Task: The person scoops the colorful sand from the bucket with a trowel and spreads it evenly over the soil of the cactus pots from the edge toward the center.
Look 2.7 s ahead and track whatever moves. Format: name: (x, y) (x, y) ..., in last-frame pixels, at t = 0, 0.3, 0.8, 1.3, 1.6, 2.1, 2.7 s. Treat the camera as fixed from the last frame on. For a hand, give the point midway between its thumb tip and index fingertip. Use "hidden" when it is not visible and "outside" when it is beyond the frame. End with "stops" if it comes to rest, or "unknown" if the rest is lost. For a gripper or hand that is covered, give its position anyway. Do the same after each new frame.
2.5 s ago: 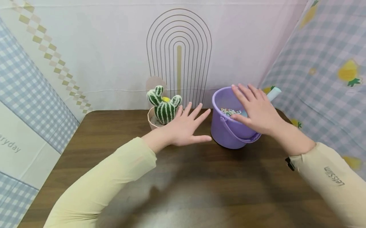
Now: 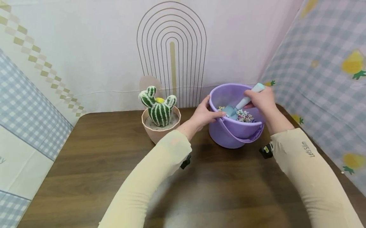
light blue trowel: (242, 104) (243, 104) (245, 99) (254, 96) (258, 97) (263, 98) (265, 98)
left hand: (220, 104) (219, 104) (218, 104) (218, 104) (218, 104) (218, 104) (213, 103)
right hand: (249, 94) (253, 93) (259, 89) (268, 86) (273, 87) (278, 89) (278, 88)

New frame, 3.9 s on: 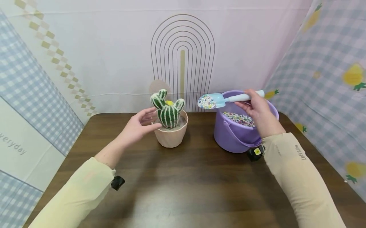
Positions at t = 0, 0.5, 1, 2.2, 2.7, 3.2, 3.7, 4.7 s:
light blue trowel: (230, 99) (223, 102) (218, 104) (208, 104) (206, 104) (206, 102) (206, 99) (236, 92)
right hand: (245, 92) (238, 94) (232, 95) (220, 94) (218, 93) (218, 91) (216, 87) (251, 81)

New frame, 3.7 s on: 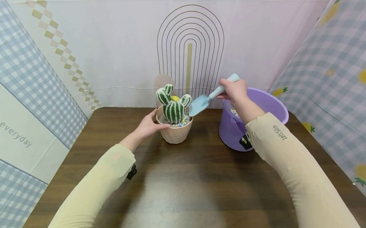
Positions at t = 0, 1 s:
light blue trowel: (213, 96) (246, 89)
right hand: (224, 84) (261, 78)

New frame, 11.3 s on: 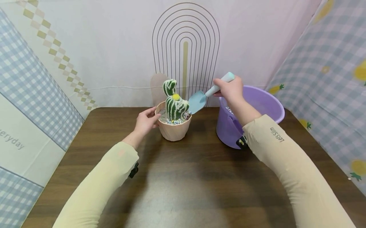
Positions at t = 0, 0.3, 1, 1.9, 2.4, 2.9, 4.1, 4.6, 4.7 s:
light blue trowel: (209, 93) (209, 92) (231, 85) (268, 86) (269, 90) (261, 105) (252, 102) (256, 100) (256, 100)
left hand: (160, 111) (160, 111) (166, 110) (217, 113) (225, 105) stops
right hand: (218, 82) (217, 81) (245, 74) (285, 75) (285, 79) (267, 96) (265, 92) (269, 92) (270, 92)

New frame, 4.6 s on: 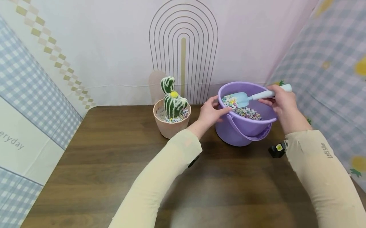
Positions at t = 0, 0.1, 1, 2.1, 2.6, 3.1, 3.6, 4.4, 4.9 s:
light blue trowel: (255, 97) (255, 97) (264, 94) (256, 88) (244, 85) (237, 85) (234, 86) stops
left hand: (226, 102) (226, 102) (226, 102) (212, 110) (190, 112) (165, 107) (160, 112) (161, 110) (162, 108)
right hand: (269, 89) (269, 89) (280, 85) (273, 80) (260, 77) (253, 78) (251, 78) (249, 79) (246, 78)

